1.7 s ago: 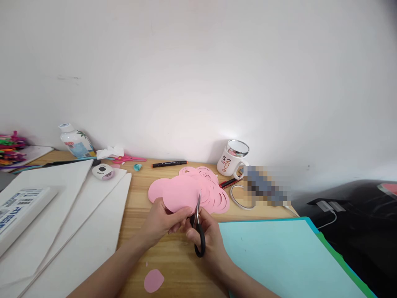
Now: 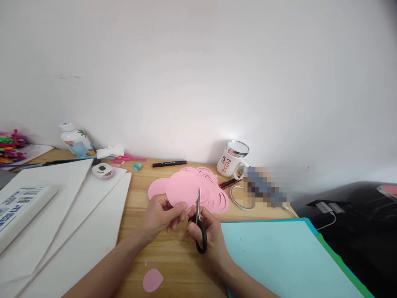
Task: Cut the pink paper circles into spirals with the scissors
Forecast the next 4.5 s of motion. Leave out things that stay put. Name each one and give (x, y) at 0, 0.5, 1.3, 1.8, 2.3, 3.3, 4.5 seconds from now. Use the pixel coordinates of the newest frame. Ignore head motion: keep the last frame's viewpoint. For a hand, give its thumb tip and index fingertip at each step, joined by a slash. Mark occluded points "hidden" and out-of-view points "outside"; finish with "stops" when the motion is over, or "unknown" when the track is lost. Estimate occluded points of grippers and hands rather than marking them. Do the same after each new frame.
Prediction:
left hand: (189, 204)/(182, 218) (192, 209)/(178, 227) (190, 208)/(179, 224) (189, 204)/(180, 217) (189, 209)/(177, 220) (187, 203)/(179, 215) (188, 205)/(173, 215)

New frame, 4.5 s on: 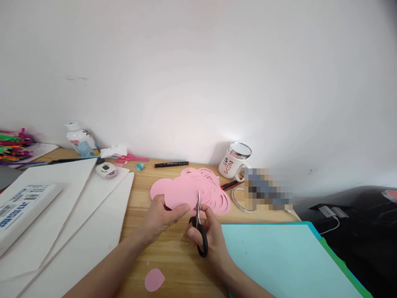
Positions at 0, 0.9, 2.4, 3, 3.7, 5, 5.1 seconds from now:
left hand: (191, 206)/(176, 215) (193, 209)/(179, 224) (193, 212)/(178, 225) (191, 208)/(180, 219) (192, 205)/(179, 218) (193, 210)/(175, 221) (192, 209)/(176, 220)

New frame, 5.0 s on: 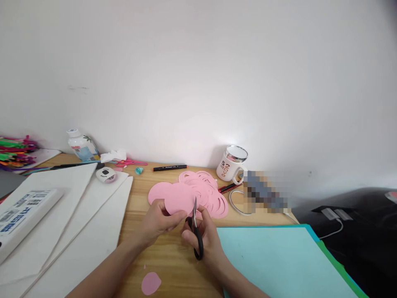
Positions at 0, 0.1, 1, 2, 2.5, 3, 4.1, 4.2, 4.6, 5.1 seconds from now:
left hand: (188, 214)/(171, 225) (188, 213)/(172, 224) (187, 214)/(173, 226) (186, 206)/(177, 216) (187, 213)/(171, 225) (186, 208)/(176, 217) (187, 214)/(173, 228) (186, 213)/(173, 225) (186, 211)/(177, 222) (188, 215)/(174, 228)

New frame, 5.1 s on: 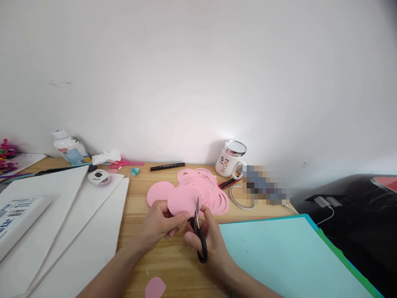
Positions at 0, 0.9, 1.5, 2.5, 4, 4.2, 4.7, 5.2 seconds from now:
black-handled scissors: (198, 228) (199, 226) (199, 225) (189, 237) (199, 225) stops
pink paper circle: (183, 201) (184, 198) (184, 199) (170, 190) (179, 198) (179, 198) (178, 193) (178, 192)
left hand: (191, 214)/(176, 229) (189, 209)/(181, 221) (189, 211)/(180, 221) (180, 198)/(172, 213) (184, 209)/(173, 218) (184, 208)/(173, 218) (182, 202)/(175, 213) (181, 200)/(175, 212)
right hand: (185, 233)/(193, 211) (185, 230)/(192, 212) (186, 229)/(192, 211) (176, 253)/(183, 220) (185, 231)/(192, 220) (185, 231)/(192, 222) (185, 233)/(192, 224) (186, 229)/(194, 223)

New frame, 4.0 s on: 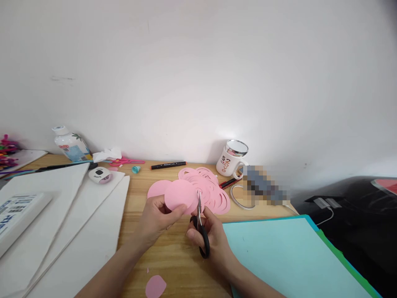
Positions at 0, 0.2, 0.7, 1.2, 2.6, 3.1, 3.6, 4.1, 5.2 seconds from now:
left hand: (185, 208)/(174, 216) (185, 207)/(174, 216) (183, 201)/(176, 212) (182, 199)/(176, 211) (191, 209)/(179, 225) (189, 208)/(178, 223) (187, 206)/(181, 220) (191, 208)/(177, 228) (190, 209)/(176, 225)
right hand: (187, 230)/(193, 219) (186, 230)/(193, 221) (186, 231)/(193, 223) (188, 228)/(195, 222) (187, 236)/(194, 221) (188, 233)/(194, 220) (188, 233)/(194, 221) (184, 242)/(191, 223) (186, 235)/(193, 222)

